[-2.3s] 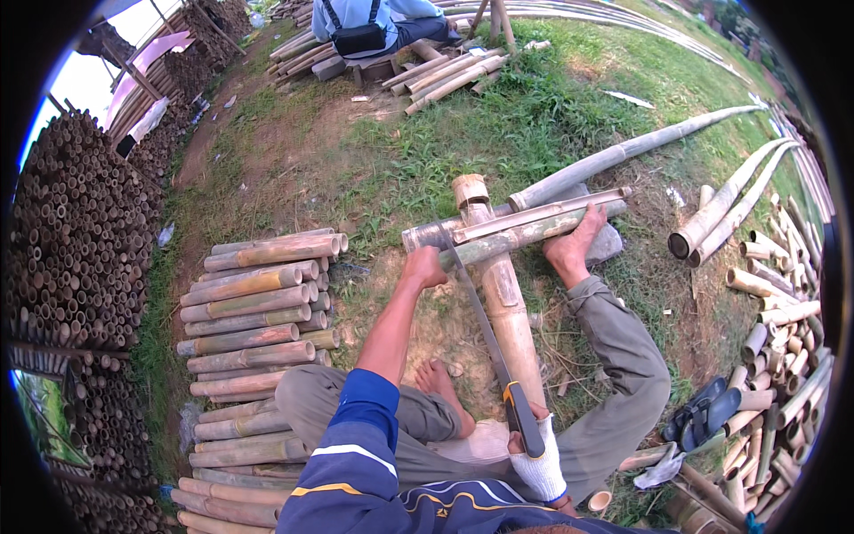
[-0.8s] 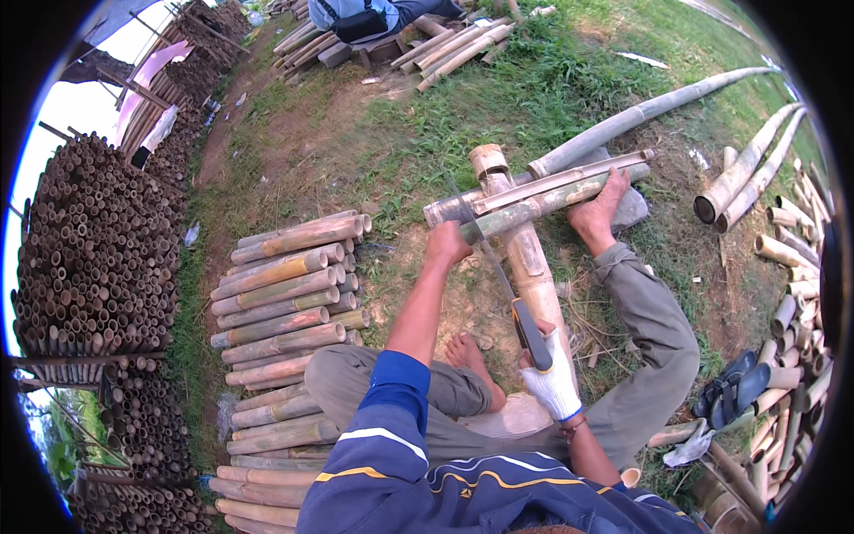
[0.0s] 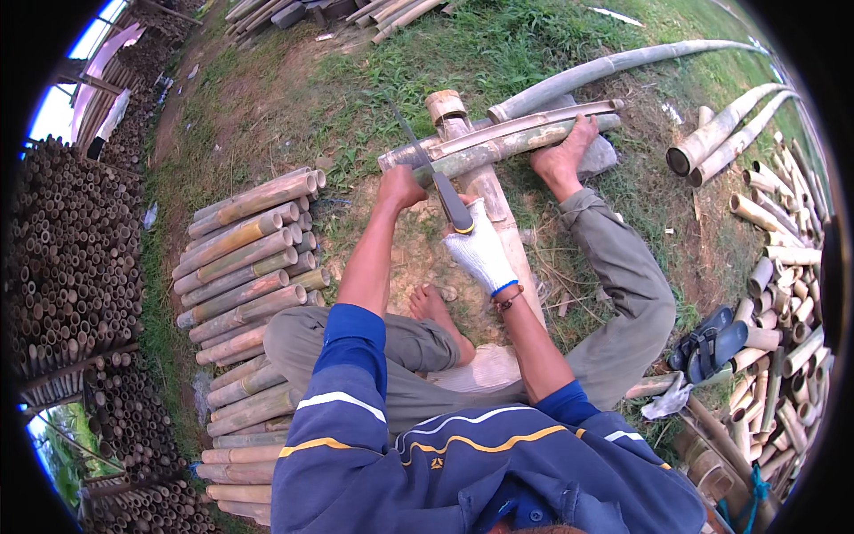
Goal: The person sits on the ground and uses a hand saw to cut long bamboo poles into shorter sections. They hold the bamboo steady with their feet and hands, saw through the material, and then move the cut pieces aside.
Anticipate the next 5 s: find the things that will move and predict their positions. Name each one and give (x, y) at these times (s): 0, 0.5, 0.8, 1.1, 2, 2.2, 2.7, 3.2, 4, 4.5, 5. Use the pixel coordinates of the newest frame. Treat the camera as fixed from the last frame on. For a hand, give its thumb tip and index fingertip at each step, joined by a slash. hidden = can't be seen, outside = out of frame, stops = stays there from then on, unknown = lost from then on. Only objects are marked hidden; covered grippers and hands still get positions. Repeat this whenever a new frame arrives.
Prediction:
hand saw with yellow and black handle: (430, 171) (455, 227) (447, 232) (475, 265) (430, 171) (472, 257) (431, 171) (453, 214) (432, 171) (462, 234) (501, 294)
green bamboo section: (514, 143) (506, 145) (496, 147) (507, 147) stops
right hand: (445, 233)/(455, 201) (477, 294)/(482, 256) (468, 309)/(475, 267) (493, 335)/(501, 290) (441, 224)/(451, 199) (493, 327)/(500, 287) (451, 235)/(460, 202) (480, 282)/(484, 247) (452, 232)/(459, 200) (491, 297)/(494, 261) (527, 370)/(530, 332)

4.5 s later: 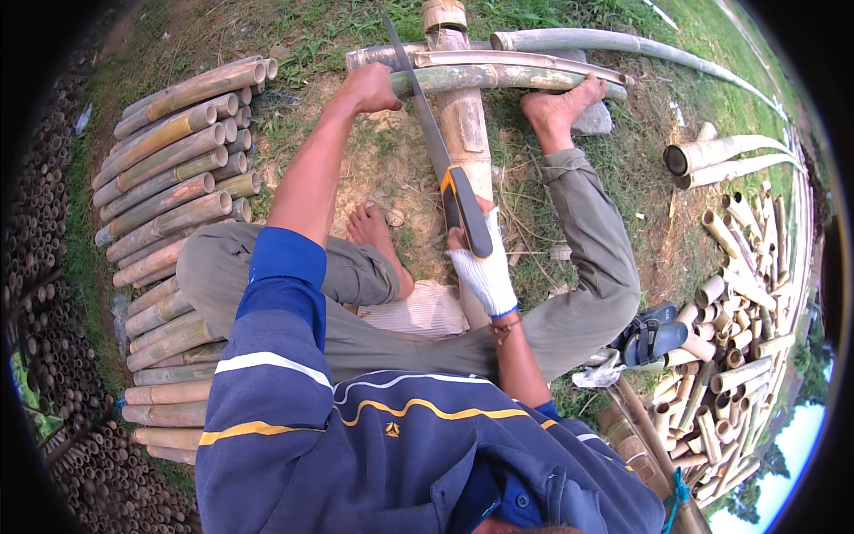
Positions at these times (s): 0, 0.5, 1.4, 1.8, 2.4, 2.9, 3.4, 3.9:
hand saw with yellow and black handle: (438, 154) (466, 233) (421, 71) (457, 227) (451, 212) (422, 134) (413, 106) (397, 127)
short green bamboo stub: hidden hidden hidden hidden hidden hidden (368, 84) (365, 134)
left hand: (395, 109)/(387, 89) (397, 105)/(390, 88) (400, 103)/(394, 84) (396, 106)/(391, 89) (393, 105)/(387, 88) (384, 106)/(379, 82) (373, 100)/(366, 80) (384, 151)/(361, 129)
right hand: (454, 234)/(467, 194) (479, 324)/(491, 283) (421, 144)/(442, 114) (466, 318)/(482, 274) (461, 300)/(479, 258) (430, 212)/(445, 171) (415, 182)/(429, 144) (395, 214)/(405, 185)

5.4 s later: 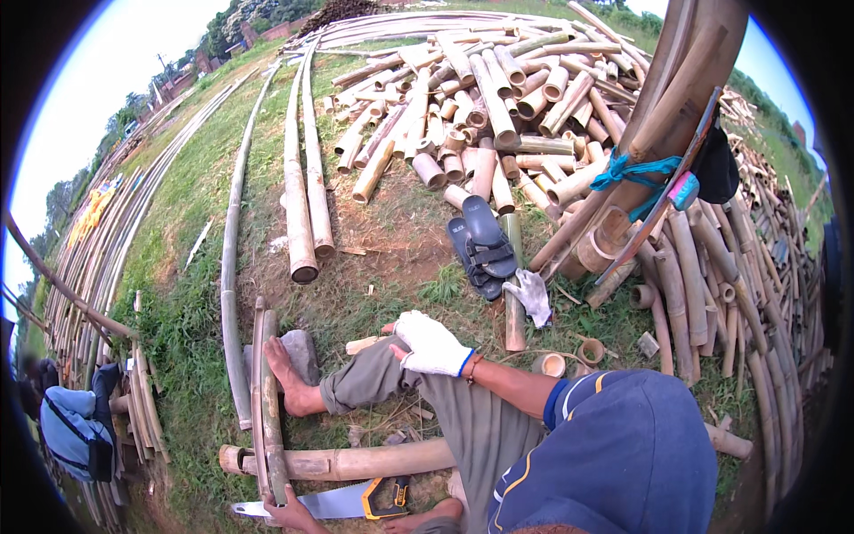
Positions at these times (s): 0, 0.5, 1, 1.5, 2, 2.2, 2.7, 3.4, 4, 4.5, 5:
green bamboo section: (272, 414) (277, 430) (285, 464) (332, 506) outside outside hidden outside outside hidden hidden
left hand: (284, 486)/(268, 494) (305, 480)/(278, 474) (353, 523)/(353, 521) (429, 516)/(423, 512) outside outside unknown
right hand: (393, 349)/(389, 329) (394, 346)/(385, 329) (387, 363)/(374, 344) (370, 517)/(372, 515) (379, 483)/(375, 479) (374, 464)/(372, 464) (389, 471)/(386, 469) (409, 469)/(407, 468) (376, 451)/(323, 429) (410, 348)/(398, 331) (378, 407)/(377, 392)

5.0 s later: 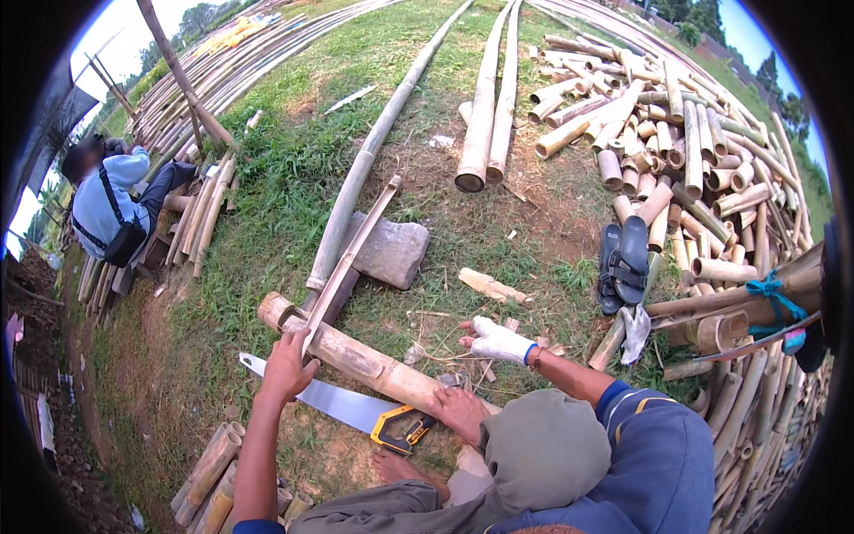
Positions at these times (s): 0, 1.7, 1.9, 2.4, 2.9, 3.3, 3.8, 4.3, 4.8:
thin split bamboo measuring stick: (350, 256) (368, 275) (372, 270) (368, 275) (366, 271) (445, 225) (503, 231) (498, 239) (493, 233)
long thick pale bamboo pole: (484, 107) (473, 117) (474, 113) (440, 187) (457, 211) (458, 210) (455, 218) (454, 244) (454, 223)
left hand: (315, 363)/(305, 329) (345, 379)/(341, 353) (349, 376)/(344, 351) (343, 375)/(336, 356) (331, 366)/(333, 356) (411, 374)/(401, 348) (438, 376)/(428, 348) (439, 372)/(425, 347) (441, 372)/(419, 352)
right hand: (459, 342)/(463, 328) (479, 166)/(479, 170) (481, 163)/(482, 166) (436, 302)/(434, 301) (452, 313)/(451, 311) (455, 272)/(464, 251) (481, 241)/(490, 231) (474, 244)/(489, 231) (471, 243)/(481, 237)

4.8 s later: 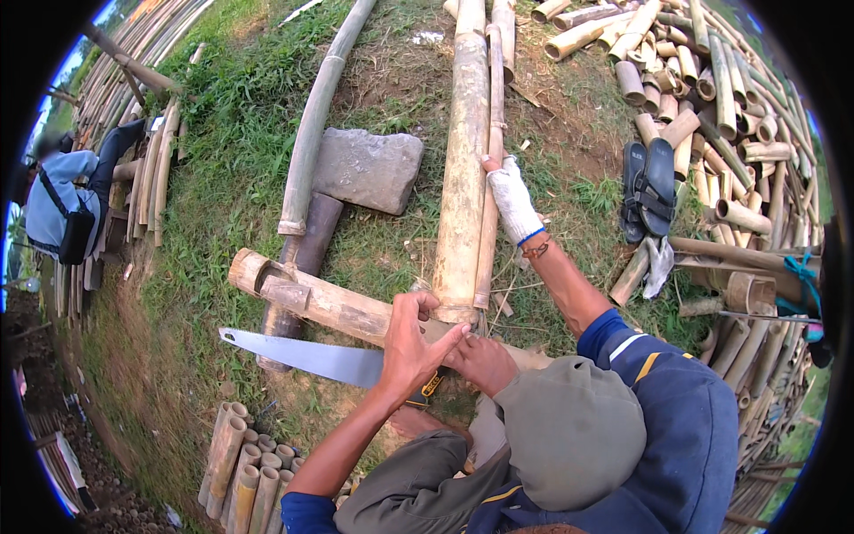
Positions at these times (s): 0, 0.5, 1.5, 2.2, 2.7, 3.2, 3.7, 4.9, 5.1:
thin split bamboo measuring stick: (496, 140) (497, 142) (499, 159) (492, 154) (481, 176) (491, 193) (489, 196) (514, 180) (476, 193)
long thick pale bamboo pole: (467, 133) (468, 135) (468, 158) (399, 123) (375, 141) (415, 150) (417, 151) (406, 192) (409, 200)
left hand: (463, 327)/(433, 303) (463, 327)/(432, 303) (461, 314)/(427, 290) (326, 381)/(369, 355) (321, 491)/(333, 457) (380, 476)/(372, 441) (401, 411)/(375, 370) (405, 448)/(378, 405) (403, 424)/(364, 382)
right hand: (483, 156)/(492, 147) (484, 170)/(489, 157) (479, 190)/(490, 175) (476, 193)/(484, 180) (477, 217)/(489, 195) (487, 232)/(491, 217) (485, 266)/(503, 244) (510, 232)/(509, 229) (469, 247)/(461, 244)

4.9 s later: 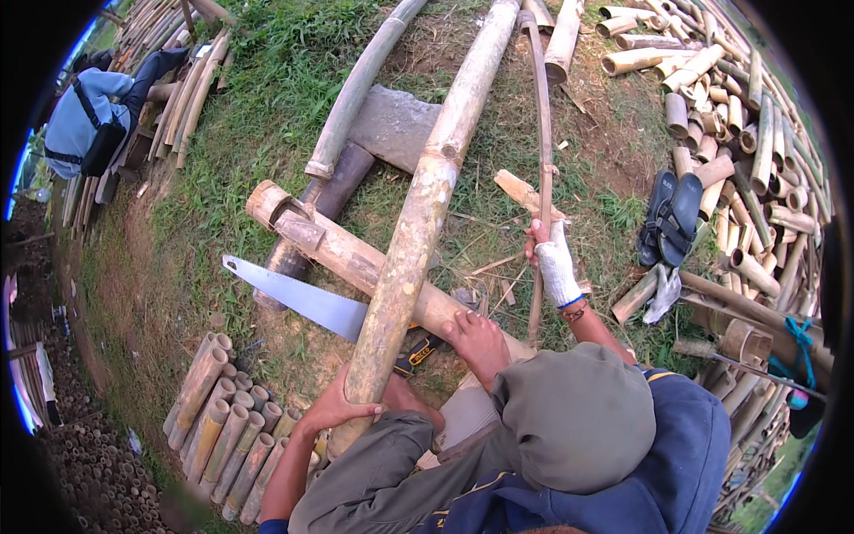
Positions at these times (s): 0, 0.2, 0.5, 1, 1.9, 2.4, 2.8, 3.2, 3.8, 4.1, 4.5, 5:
thin split bamboo measuring stick: (547, 174) (509, 175) (460, 214) (442, 232) (441, 234) (444, 236) (441, 242) (459, 240) (531, 207) (540, 203) (548, 199) (500, 235)
long thick pale bamboo pole: (443, 158) (445, 165) (443, 158) (447, 148) (445, 151) (429, 192) (420, 217) (427, 198) (432, 182) (420, 170) (444, 183) (451, 181)
left hand: (382, 410)/(364, 363) (386, 385)/(357, 335) (418, 372)/(409, 328) (391, 388)/(384, 358) (395, 387)/(386, 358) (375, 383)/(371, 377) (327, 373)/(342, 370) (371, 383)/(358, 366) (403, 362)/(368, 315) (387, 364)/(353, 313) (413, 374)/(379, 327) (292, 374)/(284, 347)
right hand: (532, 222)/(531, 220) (491, 224)/(484, 221) (420, 280)/(424, 267) (414, 269)/(429, 246) (412, 270)/(424, 246) (419, 264)/(429, 242) (411, 331)/(406, 311) (438, 274)/(439, 268) (521, 222)/(525, 226) (525, 223)/(530, 221) (532, 221)/(539, 209) (528, 220)/(502, 203)

